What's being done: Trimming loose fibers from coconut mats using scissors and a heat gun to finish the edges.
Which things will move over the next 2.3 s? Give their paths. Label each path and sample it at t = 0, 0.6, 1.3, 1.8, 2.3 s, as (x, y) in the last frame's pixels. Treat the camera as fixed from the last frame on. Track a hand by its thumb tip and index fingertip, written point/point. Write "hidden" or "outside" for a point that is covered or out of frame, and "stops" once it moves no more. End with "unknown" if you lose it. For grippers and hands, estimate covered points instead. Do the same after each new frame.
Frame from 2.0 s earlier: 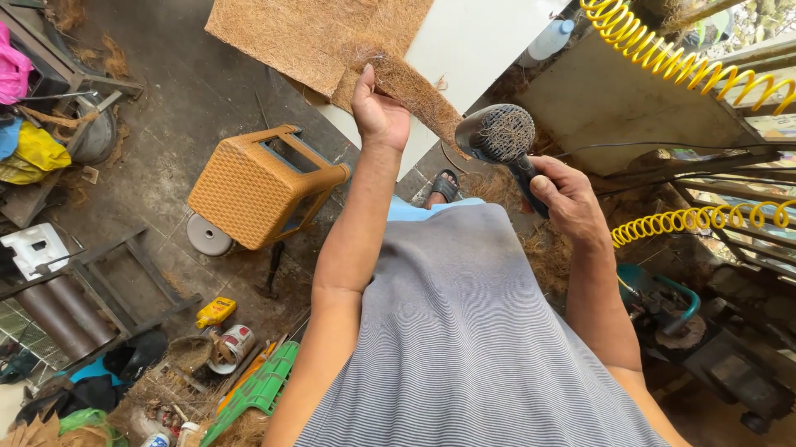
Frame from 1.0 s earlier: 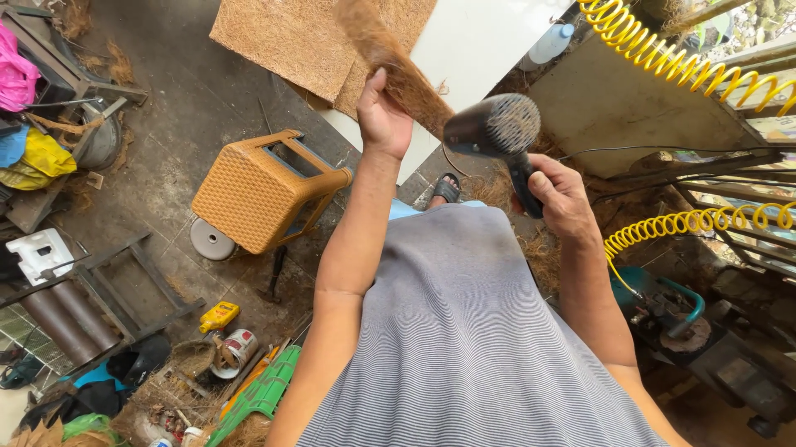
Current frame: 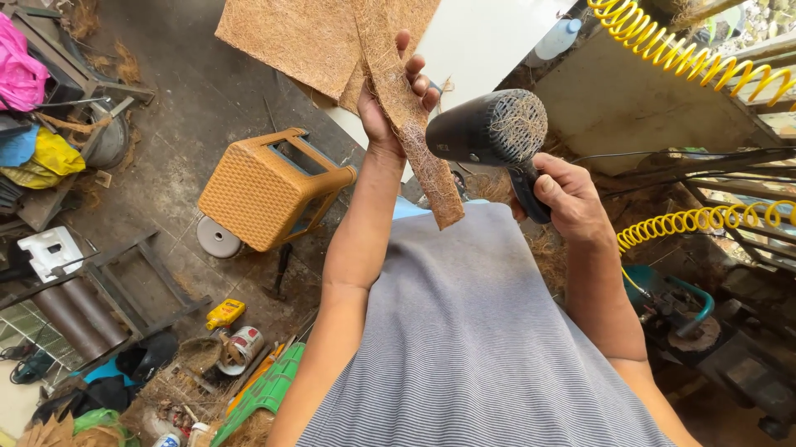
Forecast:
black hair dryer: (495, 134) (478, 150) (475, 153) (474, 185) (482, 176)
left hand: (374, 64)/(407, 36) (372, 63)/(407, 31) (374, 65)/(408, 33) (359, 65)/(384, 30) (357, 65)/(381, 31)
right hand: (539, 178)/(518, 190) (528, 192)/(499, 187) (528, 195)/(496, 184) (527, 213)/(506, 210) (534, 207)/(511, 204)

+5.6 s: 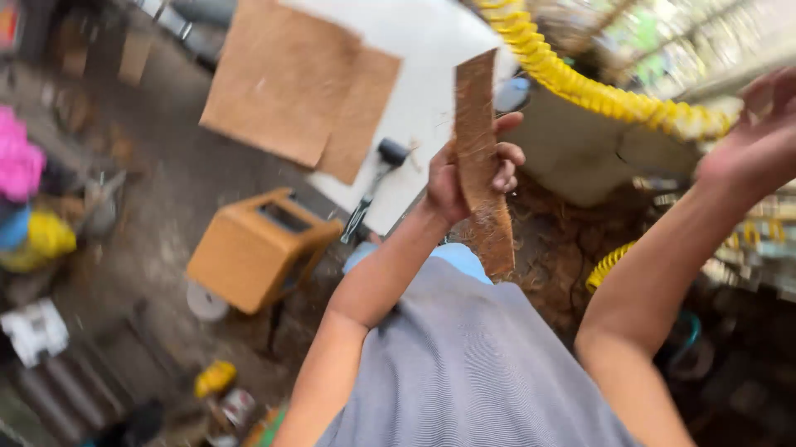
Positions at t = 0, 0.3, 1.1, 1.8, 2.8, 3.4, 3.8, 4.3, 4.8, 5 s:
narrow coconut fiber mat strip: (479, 168) (325, 173) (128, 225) (83, 300) outside outside outside (20, 403) (82, 360) (98, 351)
left hand: (461, 140)/(515, 120) (344, 152)/(361, 110) (163, 261)/(166, 246) (171, 420)/(195, 414) outside outside outside/(6, 428) (56, 393)/(62, 393) (98, 421)/(97, 403) (92, 423)/(86, 403)
right hand: (739, 98)/(712, 97) (369, 178)/(376, 152) (199, 215)/(194, 213) (146, 269)/(141, 269) outside outside outside (45, 380)/(46, 377) (102, 352)/(111, 350) (125, 345)/(134, 343)

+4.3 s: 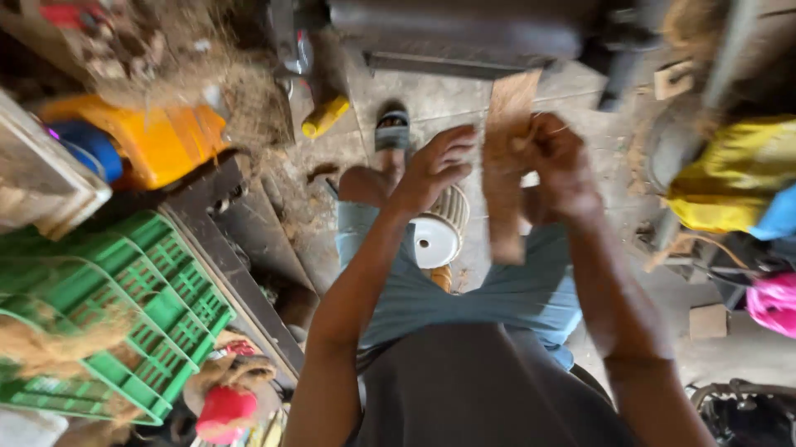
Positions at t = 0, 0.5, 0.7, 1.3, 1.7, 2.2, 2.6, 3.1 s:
narrow coconut fiber mat strip: (506, 161) (479, 219) (464, 255) (457, 315) stops
left hand: (468, 169)/(469, 126) (364, 107)/(411, 69) (362, 126)/(421, 89) (413, 203)/(468, 159) (410, 211)/(475, 174) (413, 254)/(446, 189) (408, 269)/(434, 196) (403, 254)/(433, 179)
right hand: (521, 140)/(529, 126) (473, 203)/(469, 189) (451, 227)/(446, 220) (440, 239)/(459, 199) (523, 211)/(532, 158) (476, 213)/(476, 211) (481, 216)/(474, 222) (510, 201)/(514, 194)

